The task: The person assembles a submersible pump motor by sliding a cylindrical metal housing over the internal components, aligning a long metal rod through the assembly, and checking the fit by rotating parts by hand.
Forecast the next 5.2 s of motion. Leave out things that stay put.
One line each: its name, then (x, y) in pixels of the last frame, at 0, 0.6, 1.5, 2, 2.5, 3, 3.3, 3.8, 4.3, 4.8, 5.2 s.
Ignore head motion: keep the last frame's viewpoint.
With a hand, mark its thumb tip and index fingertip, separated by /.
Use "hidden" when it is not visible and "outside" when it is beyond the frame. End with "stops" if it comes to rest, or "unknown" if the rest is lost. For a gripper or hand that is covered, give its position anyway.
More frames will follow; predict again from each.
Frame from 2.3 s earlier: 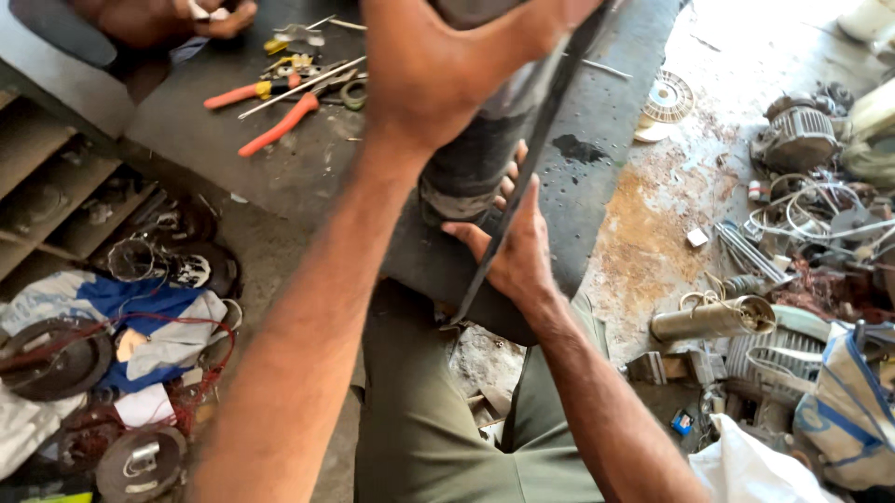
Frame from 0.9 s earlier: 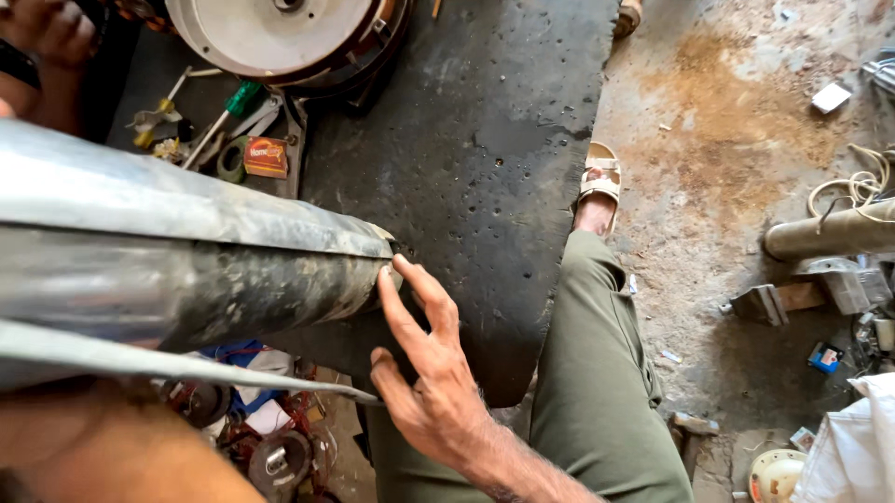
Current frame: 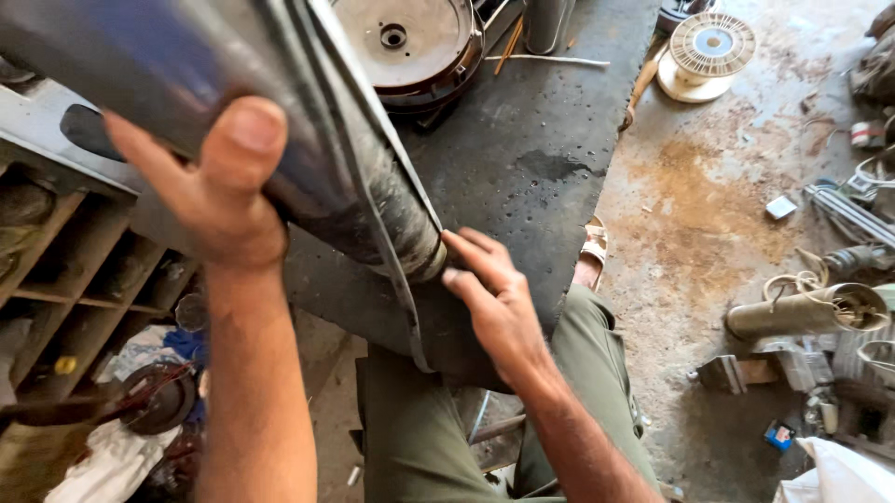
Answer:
cylindrical submersible pump motor with yellow band and cable: (252, 105) outside outside outside outside outside outside outside hidden hidden outside
left hand: (241, 140)/(134, 48) (324, 226)/(258, 158) (352, 315)/(295, 265) (377, 335)/(333, 297) (320, 339)/(260, 316) unknown
right hand: (443, 278)/(445, 224) (379, 256)/(378, 211) (429, 169)/(435, 137) (442, 237)/(449, 202) (631, 155)/(651, 109) (641, 69)/(631, 19) (605, 89)/(598, 31) outside unknown

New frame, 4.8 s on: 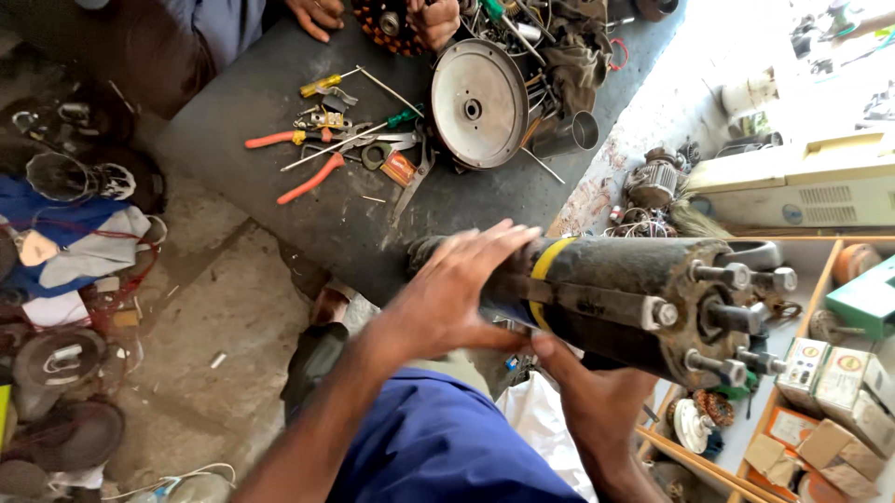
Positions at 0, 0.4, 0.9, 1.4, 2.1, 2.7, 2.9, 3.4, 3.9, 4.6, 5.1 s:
cylindrical submersible pump motor with yellow band and cable: (594, 293) (592, 276) (596, 254) (601, 265) (599, 266) (602, 260) (601, 255) (601, 265) (602, 267) (599, 259) (584, 264)
left hand: (531, 347)/(536, 226) (562, 325)/(565, 220) (540, 269)/(549, 207) (557, 256)/(577, 217) (554, 240)/(574, 218) (579, 293)/(580, 211) (592, 342)/(569, 218) (599, 328)/(571, 219) (596, 332)/(579, 229) (592, 321)/(579, 216) (587, 327)/(575, 219)
right hand: (546, 337)/(591, 296) (557, 304)/(594, 268) (575, 321)/(615, 208) (579, 327)/(623, 217) (575, 320)/(607, 238) (577, 312)/(597, 252) (578, 305)/(598, 248) (579, 320)/(611, 239) (580, 323)/(618, 235) (577, 313)/(600, 253) (567, 319)/(596, 250)

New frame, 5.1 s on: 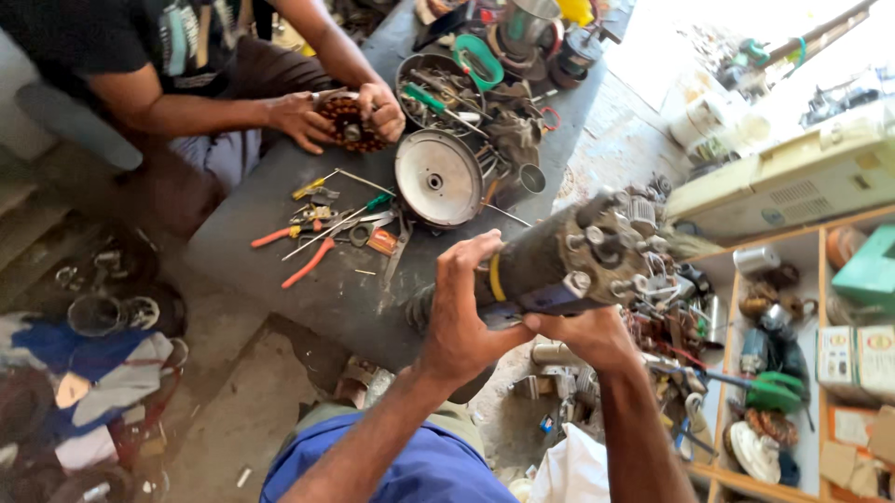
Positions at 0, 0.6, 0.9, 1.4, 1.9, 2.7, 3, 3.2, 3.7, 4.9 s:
cylindrical submersible pump motor with yellow band and cable: (529, 271) (537, 271) (531, 267) (540, 265) (529, 277) (532, 261) (527, 264) (538, 260) stops
left hand: (538, 319)/(493, 235) (543, 324)/(517, 228) (549, 323)/(511, 226) (570, 325)/(511, 224) (564, 320)/(525, 271) (554, 294)/(505, 251) (557, 288)/(501, 250) (570, 285)/(502, 249) (580, 282)/(513, 248) (573, 288)/(532, 253)
right hand: (528, 320)/(540, 258) (512, 325)/(526, 265) (547, 325)/(557, 284) (554, 336)/(579, 289) (625, 312)/(612, 242) (616, 302)/(594, 282) (619, 295)/(597, 276) (617, 291)/(595, 272) (612, 291)/(585, 223) (587, 300)/(518, 208)

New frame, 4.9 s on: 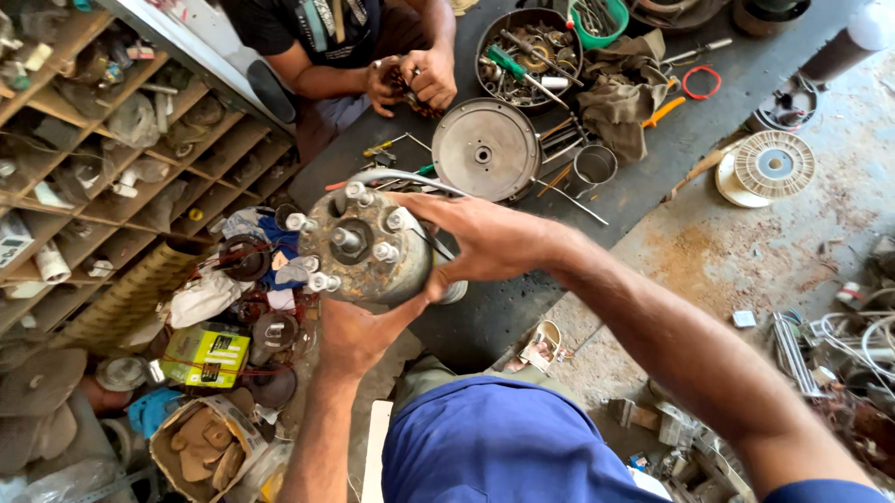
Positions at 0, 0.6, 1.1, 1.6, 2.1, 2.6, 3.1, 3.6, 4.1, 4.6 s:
cylindrical submersible pump motor with yellow band and cable: (385, 254) (380, 261) (379, 260) (389, 264) (393, 265) (402, 267) stops
left hand: (430, 292)/(399, 244) (427, 301)/(388, 245) (419, 307)/(392, 256) (423, 305)/(399, 261) (422, 316)/(404, 269) (414, 320)/(400, 259) (426, 327)/(398, 241) (411, 311)/(414, 257) (403, 290)/(405, 253) (383, 243)/(417, 278)
right hand: (434, 309)/(381, 195) (434, 303)/(375, 204) (425, 282)/(400, 210) (438, 305)/(437, 253) (448, 304)/(445, 242) (415, 328)/(446, 218) (415, 329)/(445, 238) (419, 326)/(445, 237) (425, 319)/(442, 235) (446, 297)/(443, 232)

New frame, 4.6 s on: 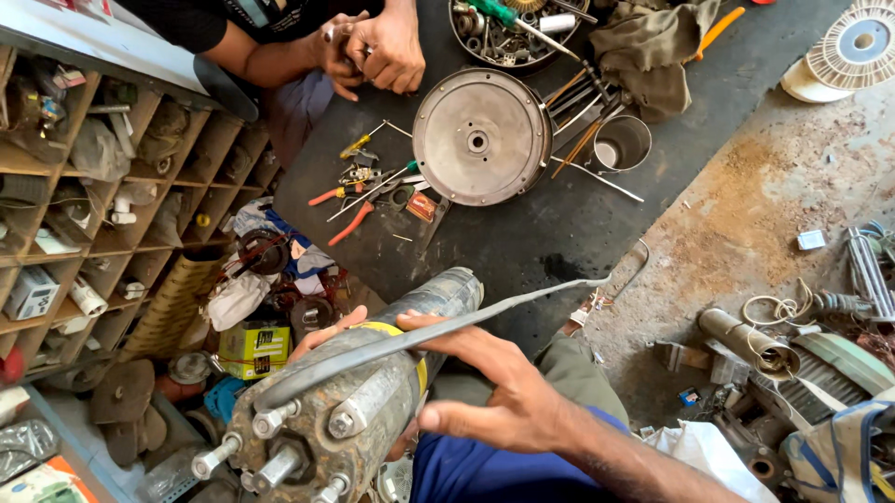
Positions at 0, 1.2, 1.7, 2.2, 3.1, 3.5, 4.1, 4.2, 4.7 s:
cylindrical submersible pump motor with yellow band and cable: (371, 377) (337, 421) (337, 410) (328, 424) (434, 331) (419, 321) (427, 320) (428, 321) (436, 317)
left hand: (352, 322)/(400, 352) (382, 445)/(341, 343) (372, 481)/(290, 342) (370, 485)/(279, 367) (430, 407)/(392, 321) (445, 380)/(410, 313) (449, 377)/(417, 319) (449, 380)/(416, 316) (440, 367)/(419, 314)
right hand: (425, 424)/(411, 330) (409, 449)/(393, 390) (385, 479)/(395, 385) (416, 487)/(463, 416) (443, 483)/(452, 453) (485, 480)/(491, 460) (486, 444)/(488, 427) (484, 436)/(486, 419) (480, 429)/(483, 413)

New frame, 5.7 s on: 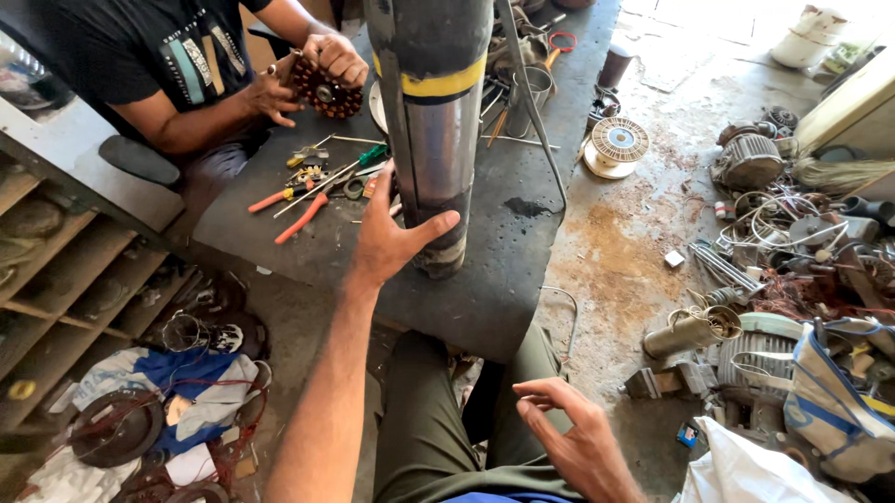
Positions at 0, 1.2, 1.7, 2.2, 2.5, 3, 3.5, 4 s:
left hand: (451, 218)/(411, 154) (448, 224)/(409, 157) (446, 213)/(404, 157) (447, 220)/(404, 156) (445, 210)/(410, 156) (429, 200)/(402, 153) (442, 209)/(408, 156) (450, 209)/(411, 160)
right hand: (522, 408)/(521, 389) (474, 410)/(469, 393) (475, 411)/(470, 394) (473, 412)/(468, 395) (471, 419)/(466, 401) (469, 422)/(464, 405) (469, 427)/(463, 406) (533, 263)/(552, 242)

